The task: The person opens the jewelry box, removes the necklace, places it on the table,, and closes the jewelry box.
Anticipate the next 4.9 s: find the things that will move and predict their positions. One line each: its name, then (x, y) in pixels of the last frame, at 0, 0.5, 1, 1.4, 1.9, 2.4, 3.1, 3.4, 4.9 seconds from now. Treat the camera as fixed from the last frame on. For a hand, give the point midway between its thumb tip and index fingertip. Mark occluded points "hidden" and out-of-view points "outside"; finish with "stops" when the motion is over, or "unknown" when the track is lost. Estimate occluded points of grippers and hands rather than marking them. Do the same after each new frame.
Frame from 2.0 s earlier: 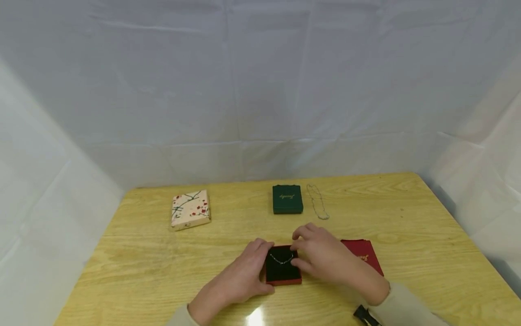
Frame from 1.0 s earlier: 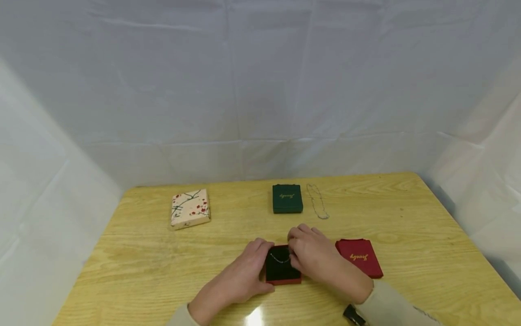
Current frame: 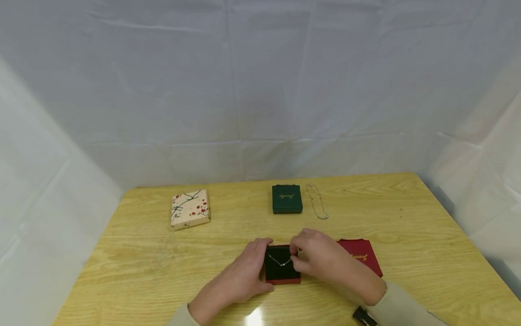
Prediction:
thin silver necklace: (282, 264) (280, 267) (280, 263) (280, 257) (281, 254) (280, 249) (278, 247) stops
black foam insert pad: (282, 264) (282, 264) (282, 263) (282, 256) (283, 253) (282, 249) stops
left hand: (267, 260) (266, 257) (265, 255) (264, 255) (265, 247) (265, 245) stops
right hand: (285, 256) (282, 254) (284, 249) (285, 241) (285, 235) (284, 229) (281, 231) (278, 241) (274, 246)

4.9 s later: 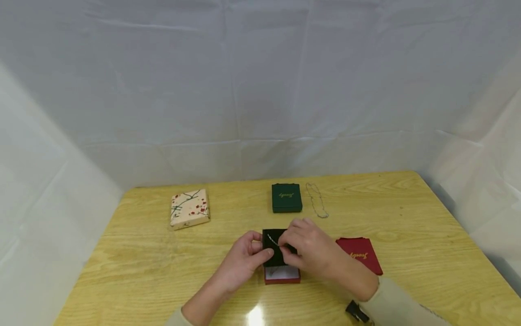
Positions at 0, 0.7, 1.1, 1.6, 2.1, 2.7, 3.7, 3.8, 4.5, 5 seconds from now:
thin silver necklace: (276, 243) (275, 237) (274, 233) (268, 229) (268, 227) (270, 228) (286, 229) (287, 229) (294, 224) (293, 224)
right hand: (274, 245) (273, 234) (269, 228) (262, 224) (261, 223) (264, 224) (276, 218) (277, 216) (287, 214) (286, 215)

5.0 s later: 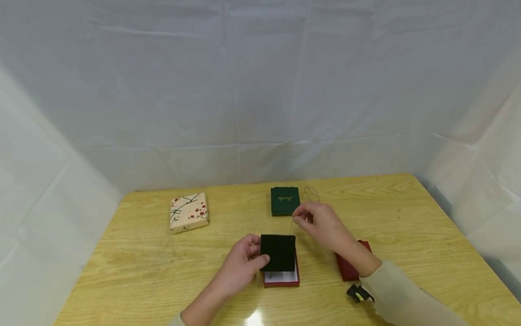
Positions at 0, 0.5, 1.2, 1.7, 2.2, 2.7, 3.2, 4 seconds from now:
thin silver necklace: (292, 226) (291, 227) (291, 227) (295, 226) (297, 226) (308, 216) (323, 203) (344, 188)
right hand: (285, 217) (283, 218) (283, 217) (288, 217) (292, 215) (304, 205) (318, 195) (336, 174)

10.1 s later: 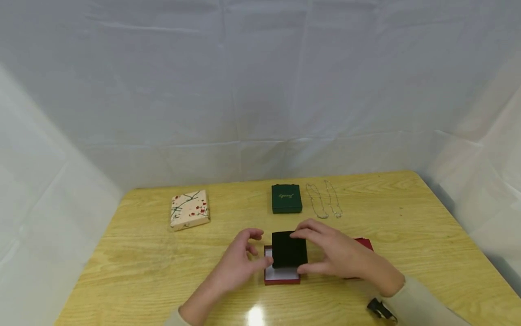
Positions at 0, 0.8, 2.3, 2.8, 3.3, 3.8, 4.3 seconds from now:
black foam insert pad: (289, 250) (296, 256) (287, 263) stops
left hand: (262, 242) (264, 258) stops
right hand: (286, 250) (291, 255) (284, 264) (282, 266) stops

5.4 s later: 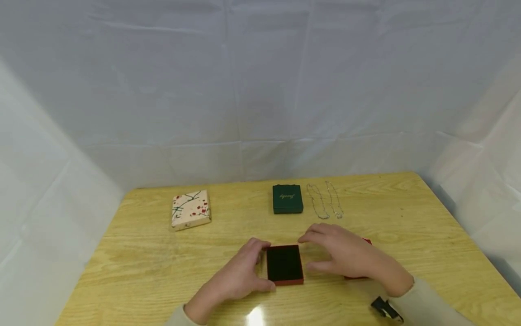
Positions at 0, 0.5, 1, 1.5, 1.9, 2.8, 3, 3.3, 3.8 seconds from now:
red jewelry box lid: (360, 258) (360, 258) (358, 258) (358, 258) (354, 255) (320, 250) (309, 252) (296, 255) (287, 261)
right hand: (294, 252) (321, 249) (337, 256) (340, 257) (337, 254) (304, 248) (294, 250) (283, 253) (274, 258)

